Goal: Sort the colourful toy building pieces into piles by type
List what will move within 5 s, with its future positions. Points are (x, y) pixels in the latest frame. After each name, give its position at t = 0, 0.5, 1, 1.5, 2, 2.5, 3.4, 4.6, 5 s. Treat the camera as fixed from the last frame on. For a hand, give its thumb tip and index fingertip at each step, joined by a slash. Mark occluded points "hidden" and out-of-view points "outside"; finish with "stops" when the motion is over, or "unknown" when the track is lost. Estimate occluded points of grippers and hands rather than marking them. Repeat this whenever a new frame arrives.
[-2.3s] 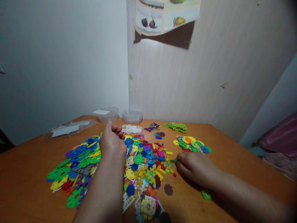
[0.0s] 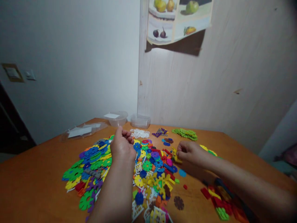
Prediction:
yellow branched connector: (175, 155) (165, 129) (164, 130) stops
light blue flower disc: (182, 173) (182, 173) (182, 173) (182, 173) (181, 172) (175, 148) (168, 140) stops
magenta flower disc: (169, 162) (169, 162) (169, 162) (169, 162) (169, 162) (169, 162) (169, 161) (166, 144) (166, 143)
right hand: (180, 154)/(181, 155) (168, 131)/(169, 132) unknown

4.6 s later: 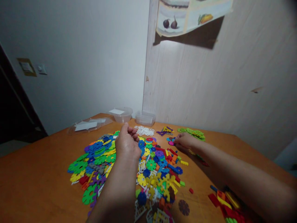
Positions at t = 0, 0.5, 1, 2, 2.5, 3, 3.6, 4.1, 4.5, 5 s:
yellow brick: (184, 163) (184, 163) (184, 163) (184, 163) (189, 159) (217, 186) hidden hidden hidden hidden
orange brick: hidden hidden (176, 158) (176, 158) (176, 158) (176, 158) (176, 158) (176, 158) (178, 161) (196, 165)
right hand: (172, 144)/(177, 144) (178, 158)/(180, 157) (190, 162)/(191, 162) (208, 170)/(211, 172) (193, 168)/(192, 167) (213, 175)/(218, 177) (182, 161)/(179, 160) (184, 161)/(184, 162) (182, 164)/(180, 162) (200, 171)/(200, 167)

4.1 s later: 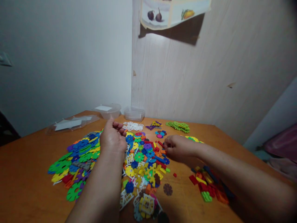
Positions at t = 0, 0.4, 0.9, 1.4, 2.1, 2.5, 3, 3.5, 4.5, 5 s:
orange brick: (163, 152) (164, 152) (179, 153) (203, 176) hidden hidden hidden hidden hidden hidden
small lime brick: (168, 170) (168, 170) (168, 170) (168, 170) (168, 170) (168, 170) (168, 170) (187, 165) hidden hidden
long yellow brick: hidden hidden hidden hidden (162, 170) (162, 170) (162, 170) (162, 170) (163, 170) (205, 181)
right hand: (170, 151)/(170, 152) (168, 155)/(167, 153) (183, 158)/(184, 155) (208, 183)/(208, 181) (178, 174)/(179, 175) (203, 179)/(205, 181) (182, 172)/(182, 172) (189, 169)/(189, 170) (171, 173)/(172, 175) (210, 185)/(218, 193)

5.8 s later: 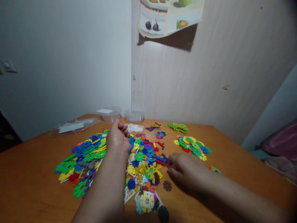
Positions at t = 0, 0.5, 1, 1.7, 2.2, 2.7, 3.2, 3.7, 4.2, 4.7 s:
long red brick: (161, 163) (160, 162) (184, 178) (191, 192) stops
long blue brick: (160, 159) (160, 159) (160, 159) (160, 158) (185, 181) stops
slim red brick: (161, 144) (161, 144) (161, 144) (161, 144) (161, 144) (161, 144) (161, 144) (181, 170) stops
short red brick: hidden hidden hidden hidden hidden hidden hidden (157, 149) (156, 149) (175, 150)
right hand: (172, 170)/(172, 171) (166, 166)/(168, 166) (197, 179)/(194, 176) (165, 161)/(167, 162) (192, 173)/(189, 171) (162, 145)/(162, 146) (163, 146)/(164, 145) (184, 167)/(182, 165) (161, 151)/(155, 149) (179, 155)/(177, 153)

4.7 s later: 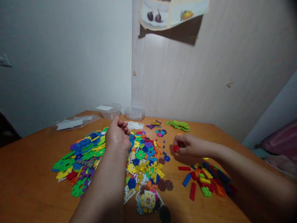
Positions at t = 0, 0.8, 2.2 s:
short red brick: (176, 148) hidden (190, 165)
left hand: (119, 118)/(121, 124) (118, 118)/(120, 124) (148, 126)/(143, 134)
right hand: (181, 153)/(178, 151) (169, 151)/(166, 152) (227, 139)/(227, 148)

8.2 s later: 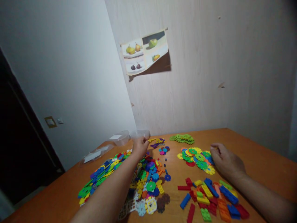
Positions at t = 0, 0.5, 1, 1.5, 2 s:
left hand: (147, 142)/(148, 142) (148, 142)/(149, 142) (152, 141)/(152, 142) (144, 148)/(142, 152) (137, 169)/(141, 168)

